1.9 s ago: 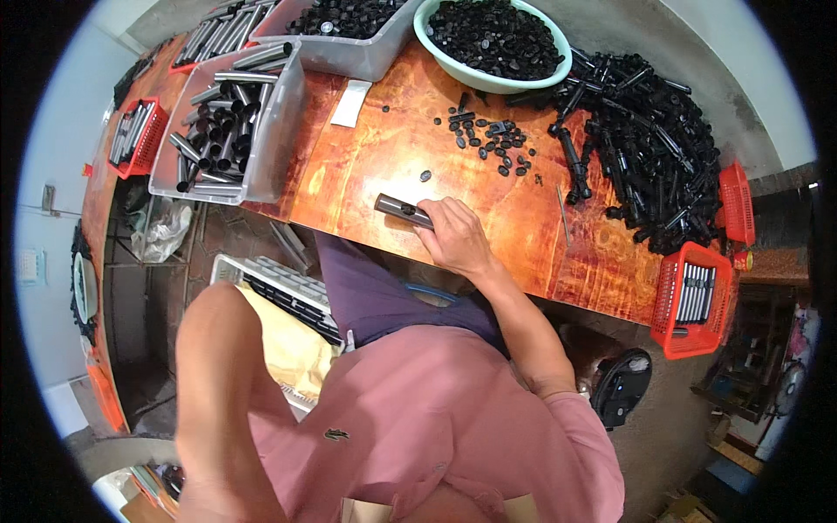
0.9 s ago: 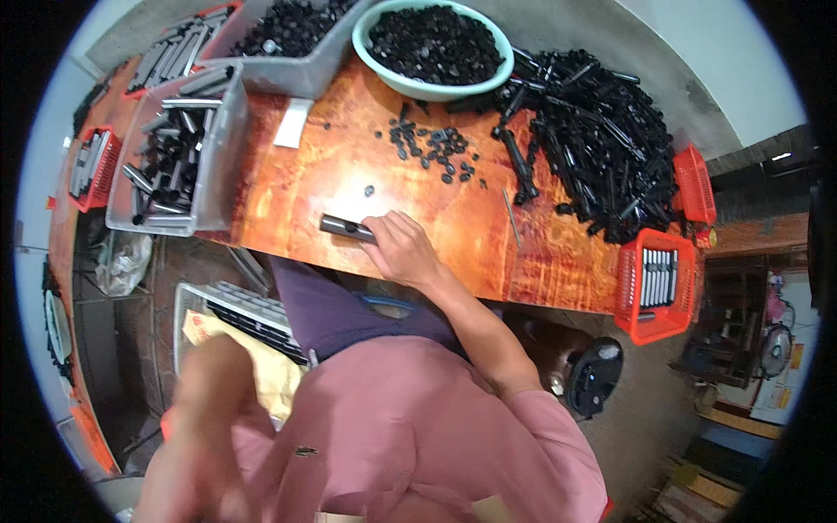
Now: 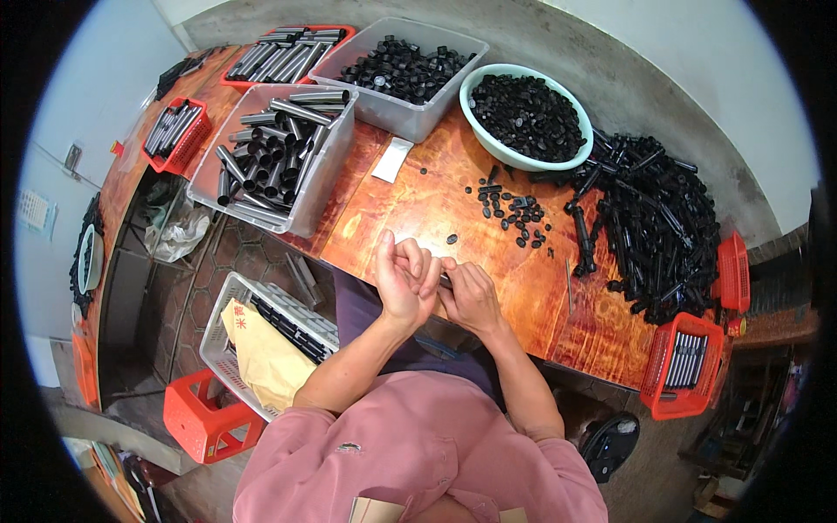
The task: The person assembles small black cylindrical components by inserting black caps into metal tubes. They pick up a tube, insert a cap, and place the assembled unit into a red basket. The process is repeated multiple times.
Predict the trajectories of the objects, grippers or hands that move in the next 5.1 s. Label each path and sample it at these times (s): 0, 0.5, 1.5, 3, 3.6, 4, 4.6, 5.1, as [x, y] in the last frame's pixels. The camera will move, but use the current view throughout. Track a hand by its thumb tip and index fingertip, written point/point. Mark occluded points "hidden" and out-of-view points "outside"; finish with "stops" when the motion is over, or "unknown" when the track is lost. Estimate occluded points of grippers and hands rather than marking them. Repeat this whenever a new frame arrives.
dark metal tube with side hole: [442, 278] [432, 238] [427, 245] [421, 241] [442, 263] [447, 269] stops
left hand: [382, 231]/[409, 274] [404, 238]/[411, 252] [433, 234]/[435, 228] [426, 230]/[426, 215] [437, 240]/[457, 238] [443, 248]/[462, 246] [449, 251]/[462, 244] [449, 254]/[462, 245]
right hand: [442, 285]/[447, 266] [438, 259]/[447, 245] [534, 148]/[528, 130] [506, 238]/[509, 215] [502, 264]/[507, 259] [503, 269]/[501, 265] [496, 269]/[511, 263] [493, 269]/[503, 261]

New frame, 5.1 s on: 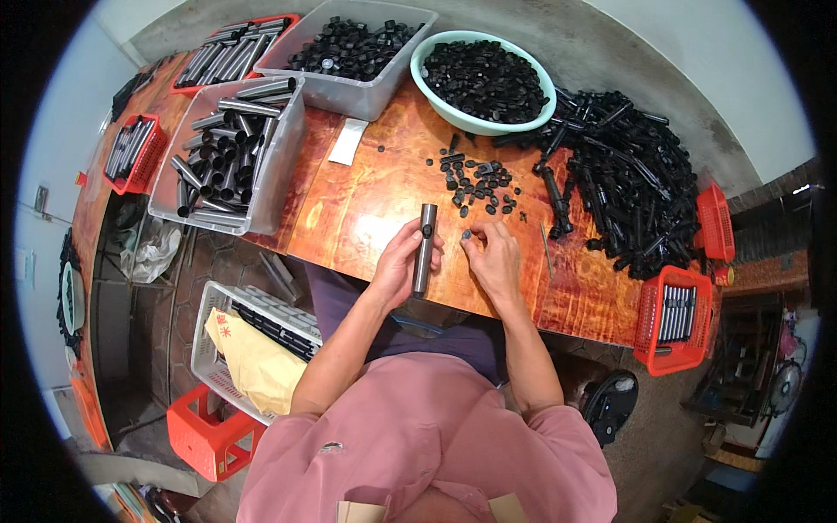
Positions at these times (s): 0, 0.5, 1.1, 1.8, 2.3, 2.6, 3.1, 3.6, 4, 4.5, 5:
dark metal tube with side hole: [424, 250] [427, 250] [425, 248] [443, 255] [443, 255] [445, 255] [445, 255] [445, 255] [444, 254] stops
thin metal rod tool: [545, 248] [545, 248] [545, 248] [546, 248] [477, 262] [467, 265] [461, 265] stops
left hand: [418, 231]/[430, 220] [420, 232]/[436, 221] [418, 231]/[433, 219] [435, 234]/[451, 225] stops
right hand: [466, 241]/[475, 232] [462, 243]/[469, 231] [465, 245]/[470, 232] [552, 256]/[558, 257] [483, 272]/[481, 263] [472, 276]/[469, 267] [469, 276]/[464, 272] [467, 276]/[468, 265] [463, 274]/[465, 266] stops

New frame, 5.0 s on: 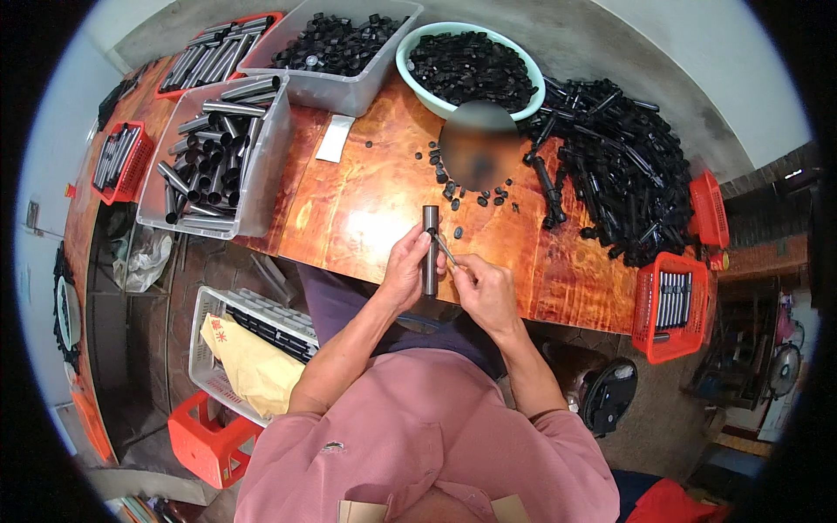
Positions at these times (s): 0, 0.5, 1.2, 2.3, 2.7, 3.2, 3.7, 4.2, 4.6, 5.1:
dark metal tube with side hole: [430, 251] [424, 248] [429, 250] [439, 255] [431, 263] [413, 251] [415, 247] [416, 248] [432, 268] [436, 255]
small black oval button cap: [458, 233] [458, 233] [458, 232] [442, 239] hidden hidden hidden hidden hidden hidden
thin metal rod tool: [450, 255] [512, 239] [528, 230] stops
left hand: [428, 231]/[442, 221] [414, 226]/[430, 213] [416, 227]/[436, 217] [433, 232]/[447, 226] [431, 234]/[446, 243] [414, 218]/[431, 230] [417, 216]/[434, 224] [416, 217]/[433, 225] [442, 254]/[449, 245] [441, 263]/[448, 228]
right hand: [458, 268]/[454, 261] [512, 243]/[514, 237] [461, 239]/[464, 226] [452, 246]/[452, 232] [440, 253]/[443, 238] [444, 246]/[442, 237] [443, 242]/[437, 234] [443, 241]/[441, 235] [458, 241]/[455, 235] [468, 237]/[461, 226]

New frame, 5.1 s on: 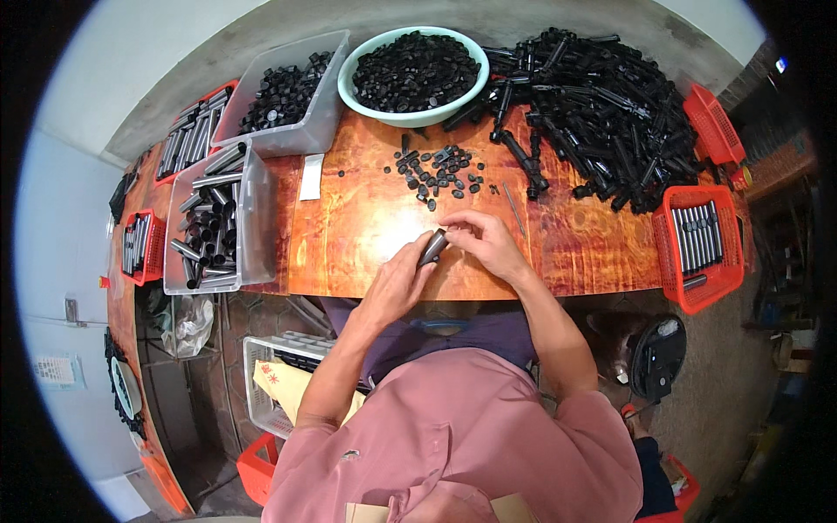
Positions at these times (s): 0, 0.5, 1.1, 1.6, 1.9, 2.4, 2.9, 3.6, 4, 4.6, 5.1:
dark metal tube with side hole: [424, 259] [413, 249] [417, 253] [419, 255] [419, 257] [423, 260] [419, 254] [420, 259] [402, 242] [390, 252] [389, 261]
left hand: [432, 265]/[428, 230] [425, 255]/[426, 232] [426, 262]/[422, 241] [428, 263]/[422, 247] [428, 266]/[421, 251] [430, 268]/[424, 253] [426, 265]/[415, 241] [428, 270]/[419, 231] [411, 245]/[401, 230] [367, 235]/[394, 228] [372, 233]/[400, 243]
right hand: [449, 234]/[443, 225] [440, 243]/[435, 228] [445, 246]/[443, 235] [412, 214]/[421, 214] [411, 214]/[422, 216] [413, 219]/[425, 220] [413, 210]/[423, 214] [414, 218]/[424, 221] [432, 193]/[434, 198] [439, 245]/[442, 243] [440, 245]/[444, 243]

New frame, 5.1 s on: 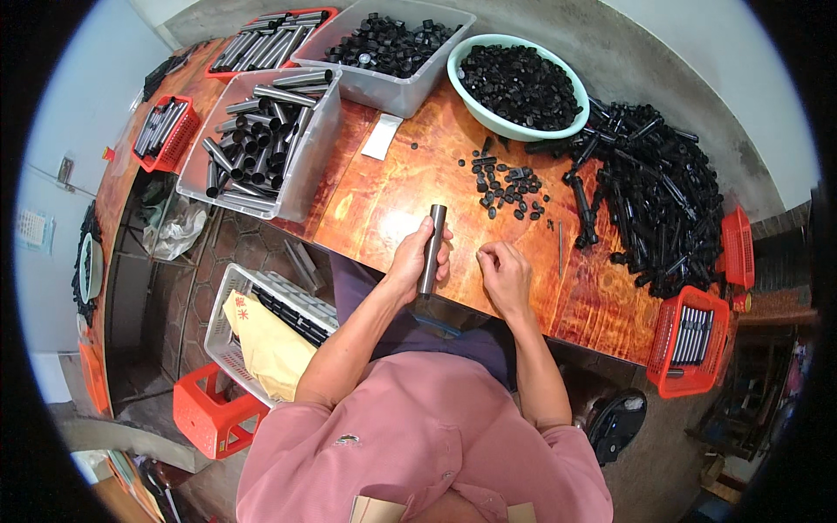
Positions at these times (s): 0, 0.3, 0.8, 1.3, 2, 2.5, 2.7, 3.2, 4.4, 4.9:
dark metal tube with side hole: [432, 250] [430, 251] [429, 247] [427, 246] [514, 266] [729, 351] [709, 342] stops
left hand: [427, 217]/[449, 237] [426, 216]/[445, 239] [416, 214]/[450, 230] [427, 218]/[444, 225] [501, 250]/[505, 234] [488, 260]/[491, 259] stops
right hand: [482, 253]/[486, 253] [483, 254]/[487, 253] [483, 253]/[487, 253] [476, 252]/[478, 252] [511, 292]/[522, 276] [715, 355]/[722, 359] [700, 347]/[707, 349] stops

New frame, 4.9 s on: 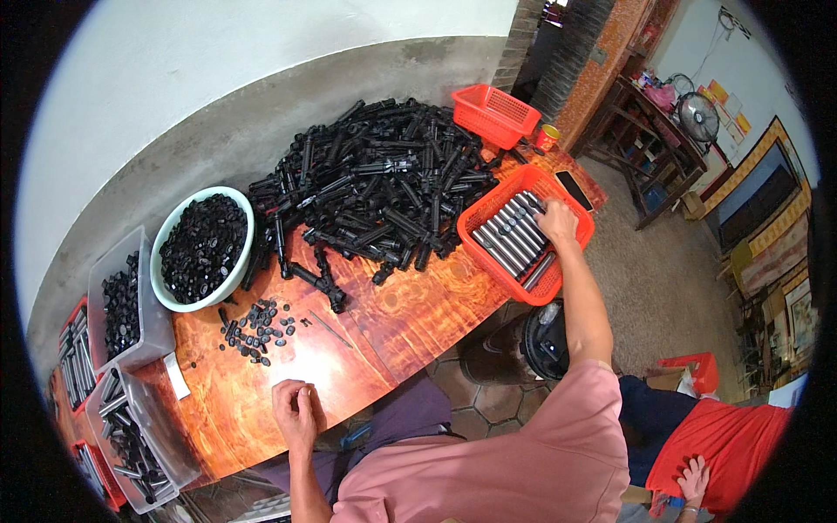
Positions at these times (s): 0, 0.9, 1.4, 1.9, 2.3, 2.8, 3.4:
right hand: [545, 213]/[550, 205] [560, 213]/[558, 213] [556, 216]/[552, 210] [556, 230]/[562, 223] [550, 223]/[553, 219] [550, 225]/[555, 219] [545, 207]/[549, 193]

